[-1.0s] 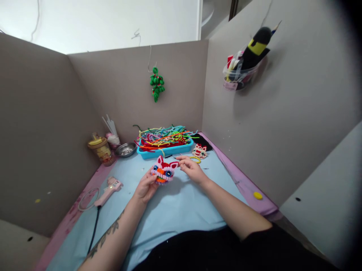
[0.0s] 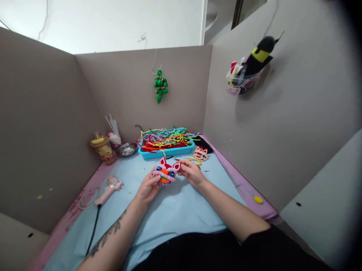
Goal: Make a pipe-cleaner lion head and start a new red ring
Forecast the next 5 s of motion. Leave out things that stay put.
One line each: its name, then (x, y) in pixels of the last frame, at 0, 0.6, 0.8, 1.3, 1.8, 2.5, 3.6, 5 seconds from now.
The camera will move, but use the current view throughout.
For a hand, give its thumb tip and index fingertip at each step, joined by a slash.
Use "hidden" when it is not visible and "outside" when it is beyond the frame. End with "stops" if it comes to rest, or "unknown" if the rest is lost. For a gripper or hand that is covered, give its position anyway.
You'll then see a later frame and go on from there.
left hand: (162, 176)/(162, 165) (162, 178)/(158, 163) (162, 177)/(161, 163) (162, 178)/(165, 167) (163, 176)/(163, 164) (154, 171)/(158, 163) stops
right hand: (180, 165)/(178, 164) (177, 168)/(178, 167) (177, 168)/(179, 168) (177, 168)/(178, 169) (175, 168)/(176, 170) (173, 169)/(175, 172) (175, 171)/(174, 167) (175, 176)/(171, 171)

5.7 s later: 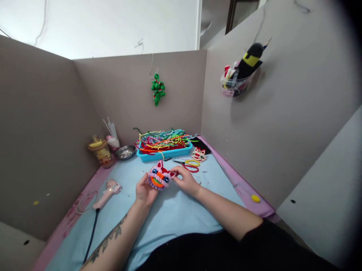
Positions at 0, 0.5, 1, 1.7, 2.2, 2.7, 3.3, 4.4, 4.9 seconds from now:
right hand: (172, 177)/(168, 173) (173, 177)/(169, 174) (171, 178)/(169, 174) (174, 179)/(171, 165) (174, 178)/(175, 159) (176, 170)/(180, 171) (172, 180)/(168, 172) (170, 184)/(170, 179) (170, 186)/(165, 181)

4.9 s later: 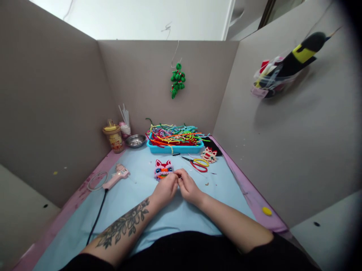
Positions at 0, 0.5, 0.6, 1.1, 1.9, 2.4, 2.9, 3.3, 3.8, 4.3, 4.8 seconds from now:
left hand: (176, 181)/(178, 184) (158, 167)/(161, 175) (151, 163)/(154, 171) (177, 179)/(176, 180) (180, 179)/(177, 183) (178, 182)/(176, 186) unknown
right hand: (179, 180)/(174, 174) (181, 174)/(180, 169) (181, 175)/(180, 169) (178, 178)/(176, 171) (178, 177)/(177, 170) (178, 179)/(177, 174) (197, 161)/(195, 164) (174, 154)/(174, 155) (170, 161)/(168, 160) stops

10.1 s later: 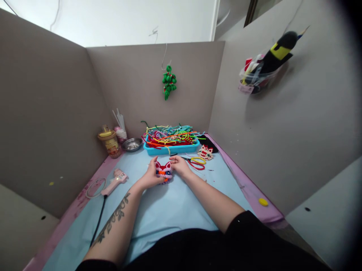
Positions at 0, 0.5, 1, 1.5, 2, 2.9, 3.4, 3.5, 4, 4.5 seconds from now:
pink and red pipe-cleaner lion head: (164, 172) (162, 174) (162, 176) (163, 176) (162, 176) (159, 155) (161, 156) (163, 156) (165, 156) (165, 161)
left hand: (164, 178)/(159, 158) (155, 164)/(151, 158) (159, 168)/(155, 163) (158, 167)/(156, 161) (153, 162)/(152, 165) (152, 162)/(152, 153) (157, 165)/(156, 154) (159, 165)/(159, 155) (160, 168)/(157, 153) (152, 163)/(152, 155)
right hand: (171, 166)/(170, 160) (168, 165)/(170, 159) (167, 167)/(167, 160) (168, 165)/(167, 160) (172, 164)/(173, 166) (175, 159)/(176, 151) (167, 167)/(165, 157) (167, 167)/(166, 158) (169, 165)/(169, 157) unknown

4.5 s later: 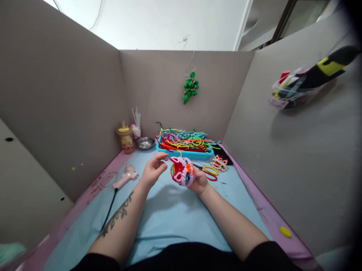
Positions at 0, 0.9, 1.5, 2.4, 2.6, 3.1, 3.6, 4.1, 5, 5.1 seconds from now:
pink and red pipe-cleaner lion head: (180, 165) (179, 175) (180, 173) (180, 174) (180, 174) (180, 174) (179, 172) (177, 173) stops
left hand: (167, 164)/(168, 157) (170, 167)/(170, 165) (169, 166)/(171, 163) (168, 166)/(170, 166) (167, 166)/(170, 167) (167, 166)/(170, 166) (169, 164)/(169, 157) (171, 166)/(171, 161) stops

